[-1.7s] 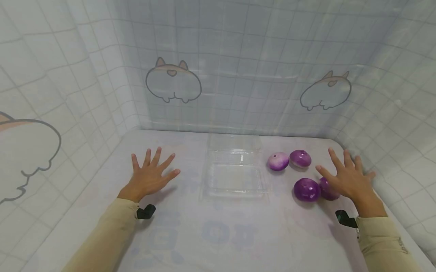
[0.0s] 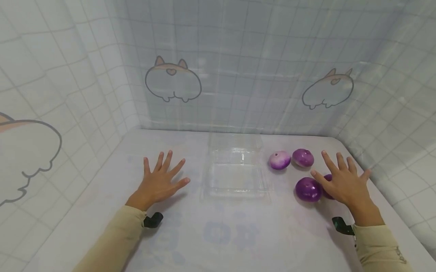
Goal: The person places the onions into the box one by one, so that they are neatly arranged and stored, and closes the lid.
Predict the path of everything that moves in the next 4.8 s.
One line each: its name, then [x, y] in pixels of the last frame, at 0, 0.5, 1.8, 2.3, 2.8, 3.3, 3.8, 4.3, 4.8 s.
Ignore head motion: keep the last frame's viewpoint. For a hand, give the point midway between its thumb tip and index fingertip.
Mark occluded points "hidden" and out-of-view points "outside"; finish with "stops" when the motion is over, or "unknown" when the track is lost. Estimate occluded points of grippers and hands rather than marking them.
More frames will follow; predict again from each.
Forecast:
purple onion with cream underside: [308, 190] [308, 190] [308, 190] [308, 190] [308, 190] [305, 187] [305, 185] [302, 183] [298, 182]
left hand: [179, 171] [181, 174] [195, 170] [199, 170] [202, 170] [203, 172] stops
right hand: [315, 163] [312, 167] [314, 177] [314, 179] [308, 183] [299, 186] [296, 188] [295, 187] [291, 185]

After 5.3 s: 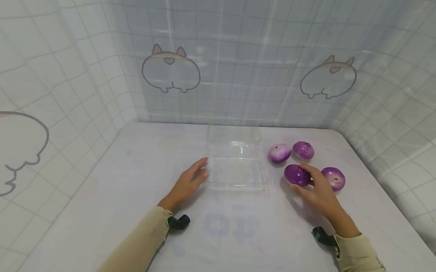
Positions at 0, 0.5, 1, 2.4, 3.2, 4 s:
purple onion with cream underside: [297, 175] [294, 174] [291, 167] [285, 154] [276, 151] [269, 150]
right hand: [292, 177] [291, 172] [289, 165] [283, 148] [274, 147] [267, 145]

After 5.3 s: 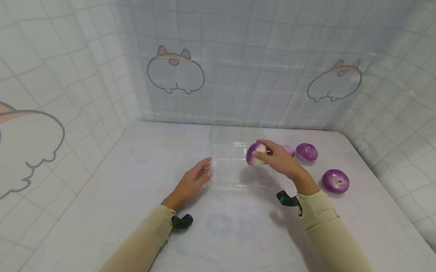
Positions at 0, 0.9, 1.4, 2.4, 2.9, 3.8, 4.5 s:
purple onion with cream underside: [257, 154] [246, 158] [241, 156] [232, 156] [228, 158] [224, 158] [223, 158]
right hand: [249, 148] [237, 151] [230, 151] [221, 152] [217, 154] stops

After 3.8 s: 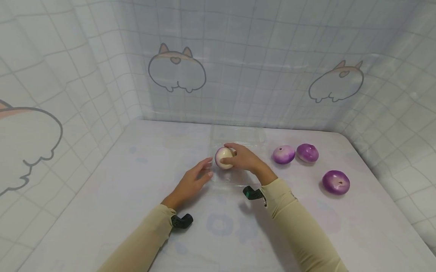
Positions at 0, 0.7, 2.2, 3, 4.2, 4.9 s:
right hand: [216, 153] [218, 152] [229, 150] [257, 145] [293, 147] [289, 151]

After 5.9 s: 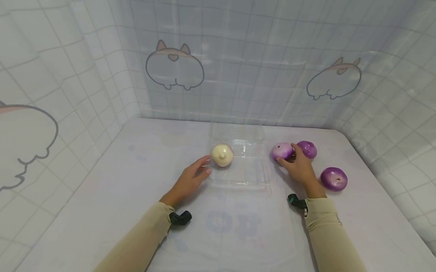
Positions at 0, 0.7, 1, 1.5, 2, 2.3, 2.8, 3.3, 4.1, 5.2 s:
purple onion with pale pink top: [282, 152] [284, 151] [285, 151] [284, 151] [283, 151] [283, 151] [283, 152] [283, 152] [283, 152] [288, 145]
right hand: [281, 151] [284, 150] [284, 149] [282, 148] [281, 149] [281, 149] [281, 149] [281, 147] [281, 146] [285, 138]

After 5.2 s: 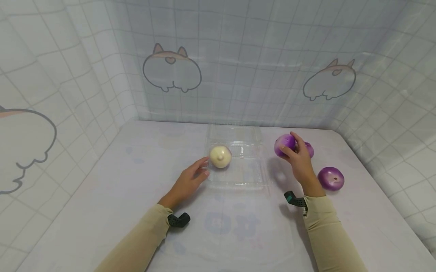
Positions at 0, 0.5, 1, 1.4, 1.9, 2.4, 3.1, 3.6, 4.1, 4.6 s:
purple onion with pale pink top: [285, 145] [285, 144] [284, 142] [281, 141] [278, 142] [275, 142] [271, 143] [267, 143] [258, 149] [250, 150]
right hand: [282, 139] [284, 136] [284, 135] [279, 136] [275, 136] [271, 137] [266, 138] [265, 135] [256, 141] [246, 144]

